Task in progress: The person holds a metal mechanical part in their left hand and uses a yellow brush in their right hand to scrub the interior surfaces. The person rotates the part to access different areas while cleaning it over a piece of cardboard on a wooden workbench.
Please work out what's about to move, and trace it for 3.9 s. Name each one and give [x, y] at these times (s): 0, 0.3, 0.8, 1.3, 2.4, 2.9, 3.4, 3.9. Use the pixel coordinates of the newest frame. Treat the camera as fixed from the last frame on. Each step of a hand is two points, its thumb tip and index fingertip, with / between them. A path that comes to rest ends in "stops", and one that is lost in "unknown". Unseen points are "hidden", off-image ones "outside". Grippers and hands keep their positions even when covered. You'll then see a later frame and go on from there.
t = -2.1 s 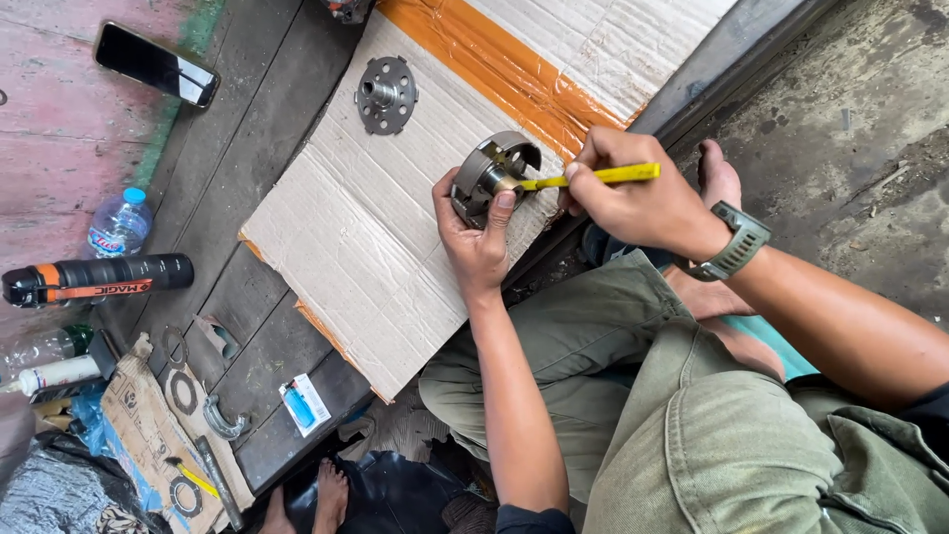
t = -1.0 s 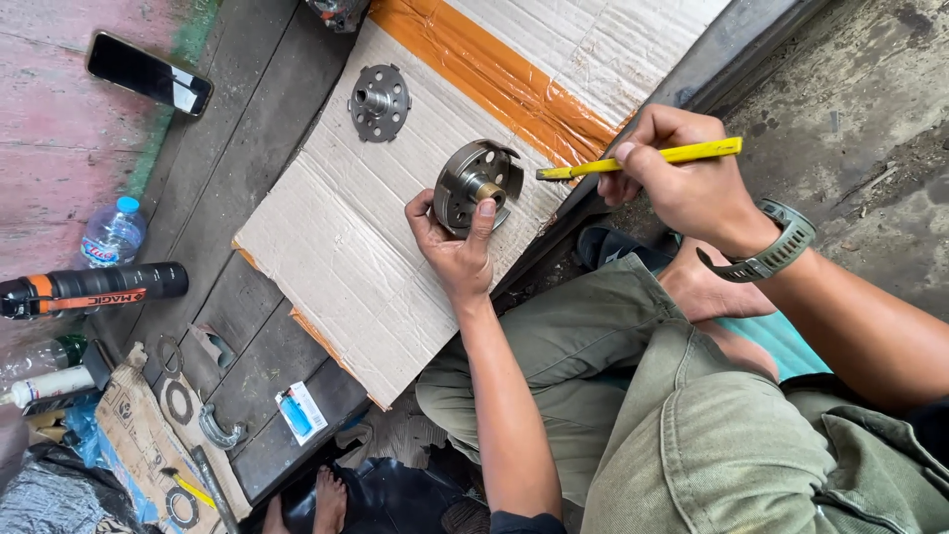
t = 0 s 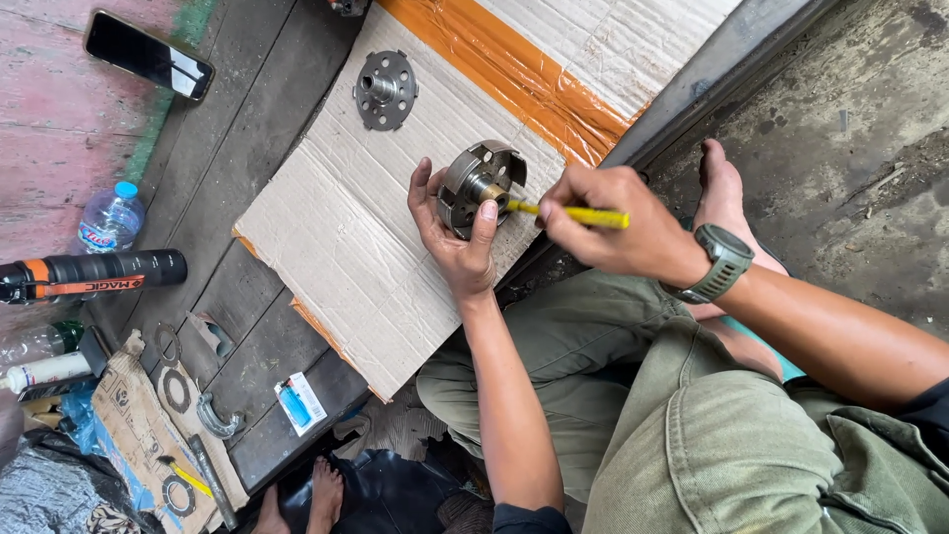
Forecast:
round metal clutch drum: [480, 187] [476, 188] [473, 187] [480, 181] [459, 232] [457, 207] [464, 204] [470, 203]
yellow brush: [565, 212] [557, 223] [560, 212] [563, 217] [532, 249] [547, 209] [554, 231] [578, 230]
left hand: [488, 204]/[415, 171] [491, 201]/[440, 166] [489, 197]/[430, 166] [489, 196]/[429, 174] [480, 238]/[431, 214] [482, 216]/[435, 202] [482, 214]/[438, 191] [487, 215]/[443, 178]
right hand: [544, 211]/[556, 217] [539, 224]/[549, 229] [546, 212]/[554, 219] [547, 218]/[562, 217] [514, 257]/[521, 253] [535, 217]/[533, 202] [536, 239]/[540, 228] [556, 237]/[569, 232]

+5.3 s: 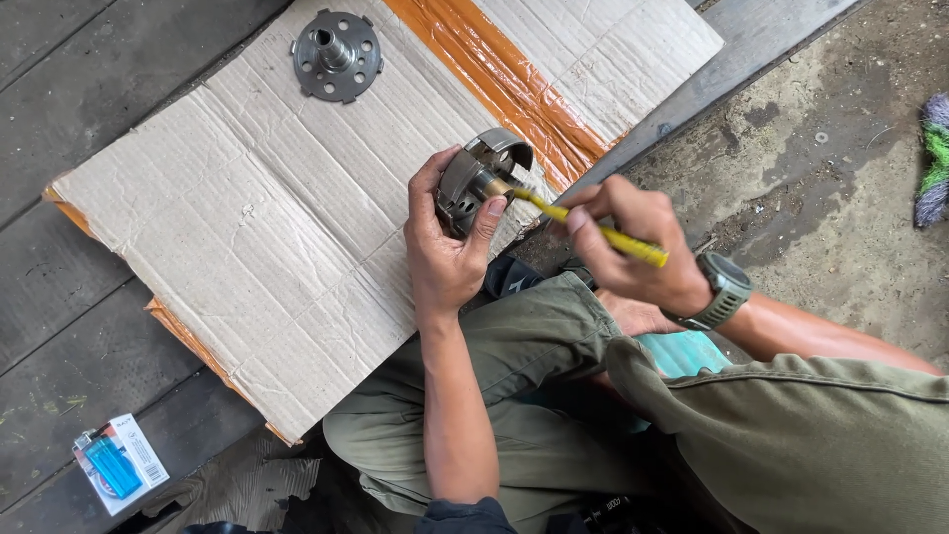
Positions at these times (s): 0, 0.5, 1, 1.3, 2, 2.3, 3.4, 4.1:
yellow brush: [587, 225] [582, 239] [578, 242] [575, 243] [577, 241] [577, 239] [582, 223] [575, 239]
right hand: [569, 218]/[580, 233] [564, 229]/[578, 239] [556, 238]/[574, 246] [556, 238]/[575, 243] [555, 238]/[570, 242] [558, 232]/[569, 234] [573, 218]/[553, 209] [558, 236]/[548, 226]

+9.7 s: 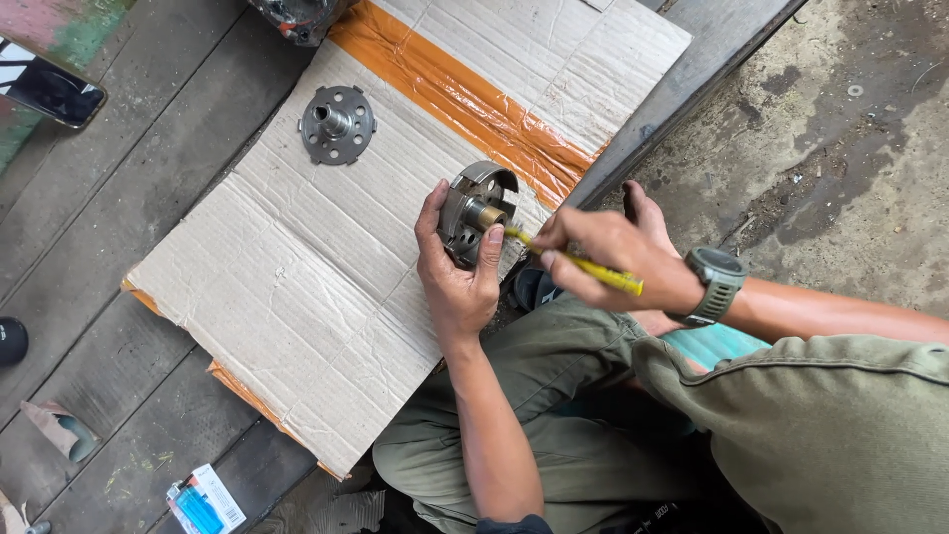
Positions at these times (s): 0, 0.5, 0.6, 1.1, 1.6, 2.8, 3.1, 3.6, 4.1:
yellow brush: [572, 260] [572, 264] [575, 242] [578, 225] [573, 231] stops
right hand: [550, 265]/[551, 256] [547, 269]/[551, 253] [557, 249]/[558, 235] [554, 228]/[557, 217] [549, 236]/[554, 224] [554, 245]/[555, 231] [558, 235]/[564, 227] [560, 237]/[563, 227] [550, 236]/[557, 225]

